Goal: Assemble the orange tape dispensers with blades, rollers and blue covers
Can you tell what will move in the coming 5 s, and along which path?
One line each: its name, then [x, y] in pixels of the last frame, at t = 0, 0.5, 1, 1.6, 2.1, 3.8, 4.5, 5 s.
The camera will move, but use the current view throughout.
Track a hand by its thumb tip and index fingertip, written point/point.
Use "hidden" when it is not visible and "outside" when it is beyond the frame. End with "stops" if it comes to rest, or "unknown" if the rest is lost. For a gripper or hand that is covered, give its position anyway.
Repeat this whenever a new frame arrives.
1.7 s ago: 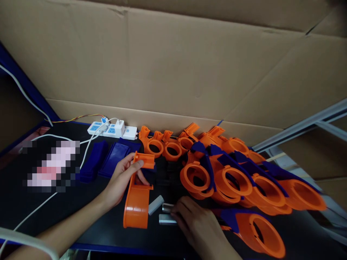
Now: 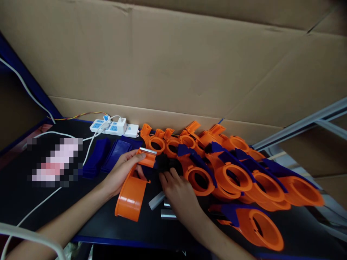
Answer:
orange tape dispenser frame: [134, 188] [136, 185] [150, 195] [151, 202] [135, 193] [139, 195] [130, 188] [132, 188]
assembled orange and blue tape dispenser: [197, 175] [197, 175] [197, 175] [197, 175] [178, 171] hidden [312, 225] [312, 225]
serrated metal blade: [148, 150] [145, 147] [152, 156] [154, 161] [143, 150] [147, 154] [136, 145] [138, 147]
black roller: hidden hidden [157, 162] [156, 166] [143, 155] [147, 159] [134, 152] [137, 153]
left hand: [146, 153]/[147, 157] [144, 151]/[146, 154] [158, 168]/[156, 160] [161, 173]/[159, 161] [144, 156]/[147, 160] [148, 160]/[148, 163] [132, 147]/[141, 146] [134, 146]/[145, 151]
right hand: [168, 180]/[163, 178] [167, 175]/[163, 163] [169, 169]/[159, 155] [167, 175]/[162, 166] [175, 180]/[176, 154] unknown

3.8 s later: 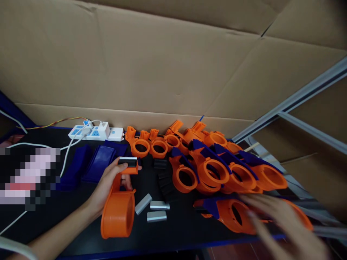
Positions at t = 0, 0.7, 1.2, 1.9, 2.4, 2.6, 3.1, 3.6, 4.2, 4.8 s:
orange tape dispenser frame: [120, 202] [109, 196] [112, 196] [116, 193] [124, 199] [123, 202] [123, 205] [124, 199] [116, 207] [115, 211]
serrated metal blade: [128, 158] [115, 150] [118, 152] [118, 152] [128, 160] [128, 161] [126, 159] [123, 157] [128, 160] [131, 162]
black roller: [128, 163] [114, 157] [117, 158] [118, 157] [128, 165] [127, 166] [126, 163] [124, 161] [129, 164] [130, 167]
small blue side cap: hidden hidden hidden [143, 164] [140, 169] [139, 170] [137, 169] [133, 170] [137, 170] [138, 172]
left hand: [129, 164]/[130, 167] [110, 153]/[121, 150] [114, 151]/[126, 155] [123, 158]/[125, 158] [135, 167]/[134, 160] [135, 167]/[133, 162] [130, 166]/[131, 167] [129, 164]/[130, 162] [131, 166]/[133, 172] [133, 173]/[132, 172]

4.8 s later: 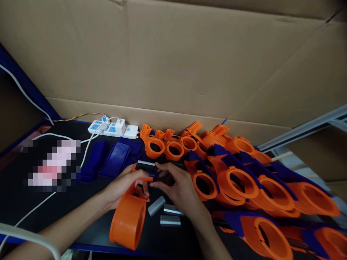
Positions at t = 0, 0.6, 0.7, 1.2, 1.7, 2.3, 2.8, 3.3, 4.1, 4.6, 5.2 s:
orange tape dispenser frame: [130, 211] [150, 215] [141, 201] [133, 180] [106, 165] [106, 163] [108, 162] [136, 182] [139, 184] [138, 196] [132, 206]
serrated metal blade: [146, 162] [150, 158] [143, 152] hidden hidden hidden hidden hidden hidden [125, 167] [123, 184]
black roller: [146, 168] [150, 164] [144, 158] hidden hidden hidden hidden hidden hidden hidden hidden
small blue side cap: [153, 174] [161, 172] hidden hidden hidden hidden hidden [114, 149] [123, 157] [123, 188] [120, 213]
blue plastic cover: hidden hidden hidden hidden hidden hidden hidden [143, 159] [148, 170] [151, 202] [148, 222]
left hand: [149, 174]/[147, 173] [138, 161]/[154, 165] [134, 158]/[146, 162] [106, 138]/[136, 137] [81, 124]/[114, 129] [89, 123]/[116, 129] [85, 124]/[114, 129] [120, 142]/[140, 141] [132, 157]/[135, 141] [129, 198]/[139, 157] [126, 239]/[144, 173]
right hand: [152, 183]/[155, 168] [163, 175]/[164, 156] [168, 175]/[167, 158] [146, 172]/[143, 170] [122, 155]/[130, 161] [125, 151]/[130, 153] [129, 148]/[130, 151] [147, 162]/[146, 154] [145, 172]/[150, 163] [152, 185]/[160, 175] [154, 195]/[161, 187]

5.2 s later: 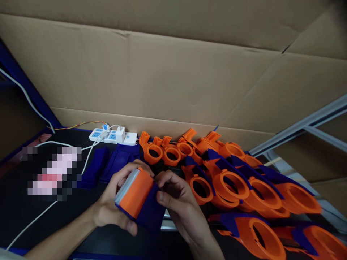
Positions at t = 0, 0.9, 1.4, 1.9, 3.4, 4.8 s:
orange tape dispenser frame: [139, 197] hidden hidden [260, 158] [256, 161] [256, 161]
orange tape dispenser frame: hidden hidden hidden hidden [141, 207] [136, 218]
serrated metal blade: hidden hidden hidden hidden [168, 213] [161, 181]
blue plastic cover: [152, 209] hidden hidden [248, 149] [248, 152] [248, 152]
left hand: [131, 234]/[145, 175] [146, 177]/[156, 161] [143, 164]/[156, 165] [145, 166]/[156, 167] [141, 169]/[149, 165] [157, 185]/[160, 179]

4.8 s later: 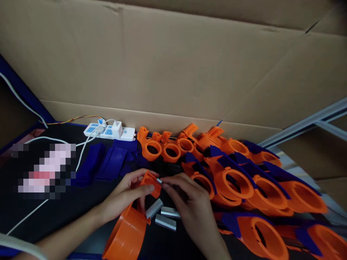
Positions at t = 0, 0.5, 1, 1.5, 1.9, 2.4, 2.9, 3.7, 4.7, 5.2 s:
orange tape dispenser frame: [132, 220] [132, 228] [118, 196] [122, 197] [144, 207] [144, 211] [113, 189] [116, 191] [133, 209] [130, 217]
serrated metal blade: [159, 181] [154, 180] [137, 154] [136, 155] [145, 164] [143, 165] [121, 144] [126, 146] [143, 162] [145, 166]
black roller: hidden hidden hidden hidden [155, 169] [142, 172] [121, 150] [126, 152] [145, 168] [146, 172]
small blue side cap: [126, 210] [126, 210] [126, 210] [126, 210] [126, 210] hidden hidden [134, 220] [157, 175] [152, 179]
left hand: [154, 185]/[158, 178] [158, 195]/[159, 188] [134, 157]/[143, 156] [135, 159]/[140, 157] [148, 172]/[148, 166] [146, 172]/[147, 166] [118, 146]/[127, 156] [123, 148]/[134, 158] [144, 167]/[143, 167] [146, 171]/[144, 172]
right hand: [164, 186]/[160, 182] [160, 184]/[156, 182] [168, 176]/[156, 169] [159, 174]/[151, 165] [155, 174]/[150, 167] [159, 178]/[149, 172] [144, 195]/[133, 198] [143, 218]/[133, 214] [151, 183]/[159, 164] [149, 187]/[156, 168]

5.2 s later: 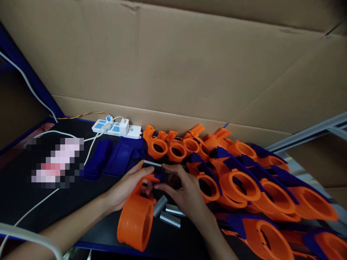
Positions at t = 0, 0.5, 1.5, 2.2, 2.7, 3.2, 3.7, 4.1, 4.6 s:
orange tape dispenser frame: [138, 211] [141, 214] [149, 191] [135, 205] [137, 218] [142, 189] [153, 182] [150, 186] [155, 189]
serrated metal blade: [152, 163] [154, 165] hidden [137, 154] [147, 168] hidden hidden hidden [142, 178]
black roller: [153, 168] [153, 170] [148, 153] hidden hidden hidden hidden hidden hidden
small blue side cap: [159, 176] [162, 178] hidden [122, 174] [134, 179] [118, 153] [136, 154] [132, 158] [144, 199]
blue plastic cover: hidden hidden hidden hidden [135, 151] [151, 139] [160, 164] [157, 171] [170, 197]
left hand: [154, 168]/[151, 168] [158, 176]/[154, 174] [138, 162]/[146, 146] [119, 153]/[150, 169] [137, 180]/[159, 197] [126, 152]/[148, 152] [141, 156]/[145, 147] [143, 160]/[141, 146] [159, 212]/[160, 173]
right hand: [157, 184]/[163, 166] [159, 186]/[163, 168] [155, 192]/[154, 188] unknown

